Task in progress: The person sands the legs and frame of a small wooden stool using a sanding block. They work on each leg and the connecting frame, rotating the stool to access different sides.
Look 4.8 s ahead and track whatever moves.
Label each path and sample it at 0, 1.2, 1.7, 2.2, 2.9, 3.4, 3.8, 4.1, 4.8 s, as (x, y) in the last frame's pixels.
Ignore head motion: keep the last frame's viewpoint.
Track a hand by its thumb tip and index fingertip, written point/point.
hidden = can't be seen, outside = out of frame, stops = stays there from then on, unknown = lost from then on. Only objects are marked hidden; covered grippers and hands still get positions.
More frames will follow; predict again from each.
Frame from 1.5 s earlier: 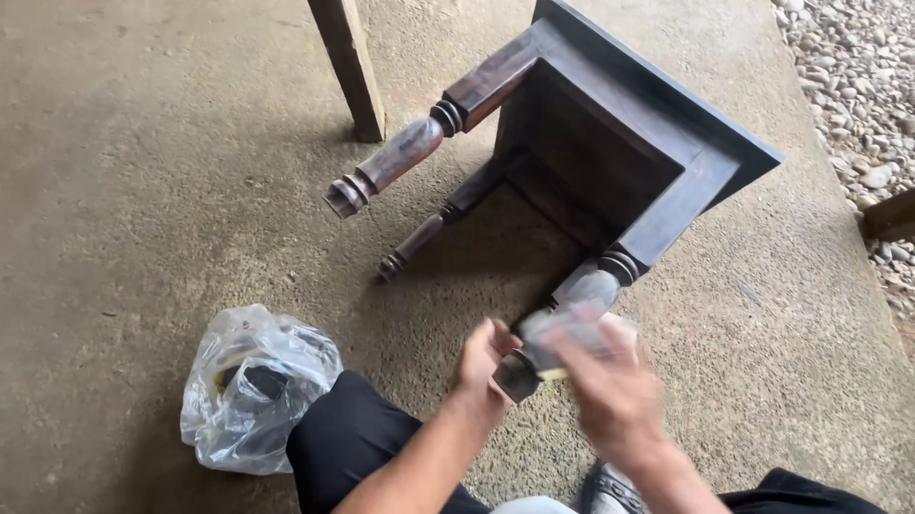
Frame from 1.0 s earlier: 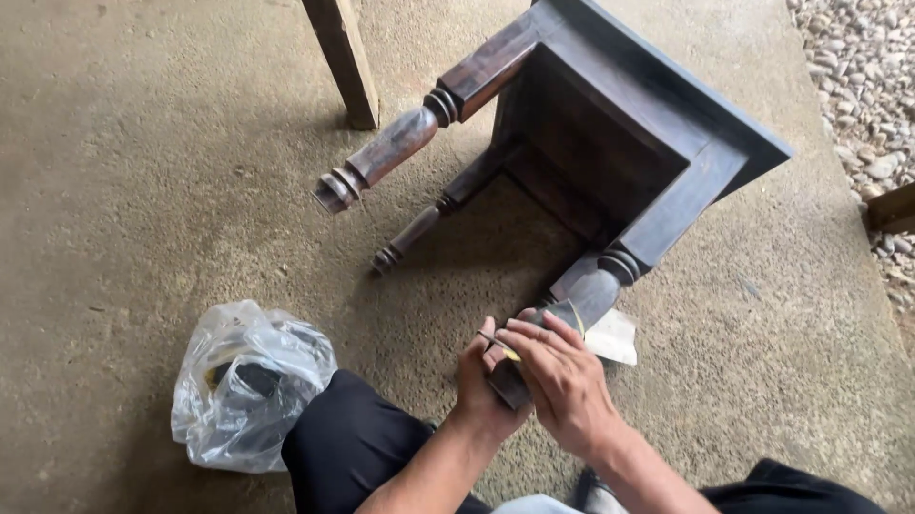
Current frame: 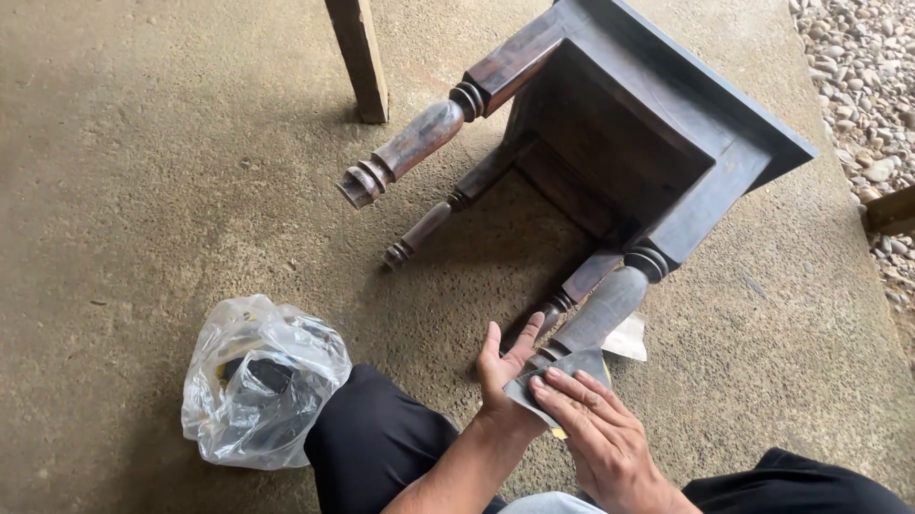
small dark wooden stool: (618, 146) (629, 138) (632, 135) (622, 138) (653, 133) (642, 132) (643, 133) (642, 131) (655, 132)
dark gray folded sandpaper: (555, 385) (606, 287) (634, 269) (566, 324) (639, 318) (654, 292) (642, 289) (643, 278) (604, 352)
left hand: (491, 327)/(548, 313) (536, 272)/(553, 264) (512, 267)/(573, 295) (502, 268)/(572, 319) (628, 280)/(614, 261) (621, 279)/(607, 257) (625, 281)/(609, 256) (621, 282)/(606, 259) (602, 259)/(601, 251)
right hand: (567, 422)/(541, 387) (603, 315)/(602, 284) (620, 297)/(623, 269) (578, 326)/(576, 305) (634, 328)/(648, 294) (643, 313)/(655, 284) (648, 321)/(661, 286) (640, 311)/(662, 278) (629, 336)/(618, 316)

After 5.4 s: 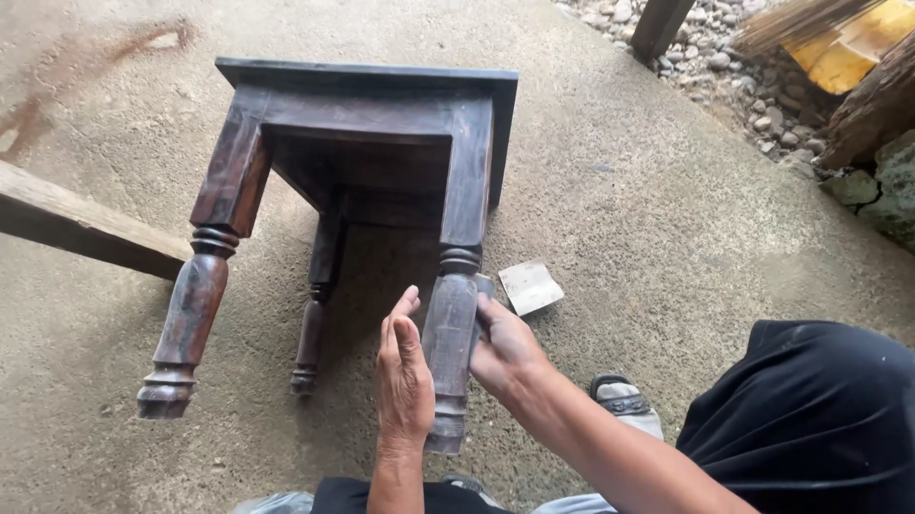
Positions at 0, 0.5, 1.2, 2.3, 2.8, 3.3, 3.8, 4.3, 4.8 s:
small dark wooden stool: (363, 177) (360, 178) (359, 184) (364, 178) (372, 168) (377, 165) (375, 168) (365, 174) (365, 177)
dark gray folded sandpaper: (483, 303) (482, 353) (461, 319) (533, 292) (458, 292) (451, 279) (536, 246) (489, 208) (487, 227)
left hand: (397, 322)/(413, 289) (394, 325)/(407, 290) (362, 322)/(428, 300) (462, 374)/(447, 355) (475, 385)/(457, 364) (467, 387)/(453, 364) (469, 385)/(454, 349) (456, 388)/(437, 340) (452, 373)/(429, 339)
right hand: (481, 298)/(463, 293) (488, 331)/(463, 319) (466, 352)/(445, 328) (528, 305)/(517, 279) (466, 326)/(444, 307) (473, 307)/(451, 285) (530, 267)/(521, 244) (493, 228)/(492, 193) (490, 243)/(486, 210)

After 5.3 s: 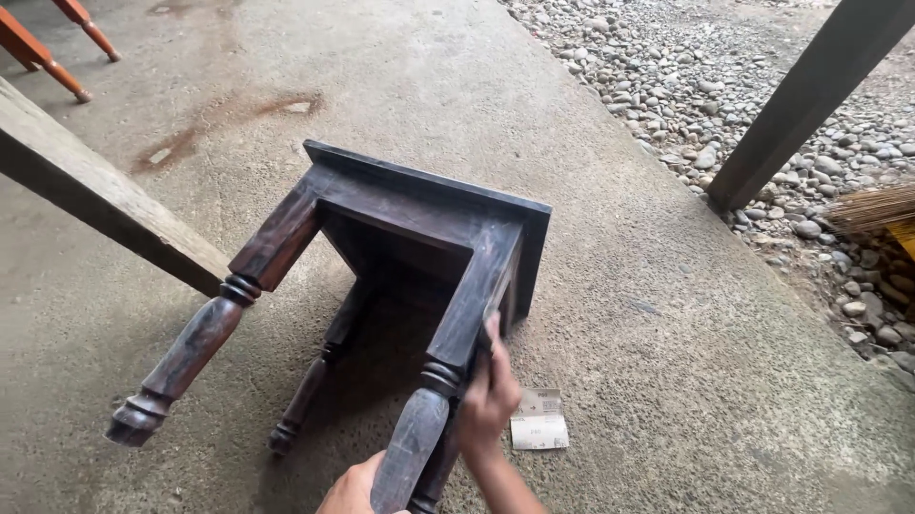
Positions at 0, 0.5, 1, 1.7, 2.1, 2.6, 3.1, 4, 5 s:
dark gray folded sandpaper: (488, 328) (496, 263) (501, 238) (490, 295) (482, 373) (484, 344) (503, 303) (482, 375) (485, 376)
right hand: (487, 345)/(492, 313) (498, 291)/(493, 262) (508, 268)/(500, 242) (489, 324)/(485, 293) (481, 393)/(486, 359) (484, 353)/(492, 322) (496, 324)/(499, 295) (472, 398)/(456, 382) (467, 408)/(456, 392)

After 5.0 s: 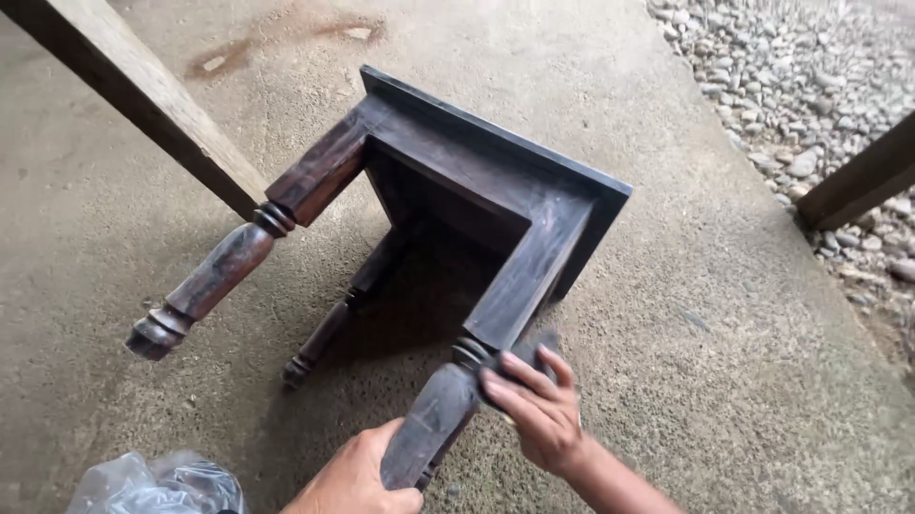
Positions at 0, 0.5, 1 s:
dark gray folded sandpaper: (520, 364) (515, 350) (508, 350)
left hand: (413, 489)/(425, 442) (409, 497)/(417, 461) (412, 492)/(415, 458)
right hand: (495, 394)/(485, 375) (499, 379)/(491, 365) (498, 382)/(486, 356)

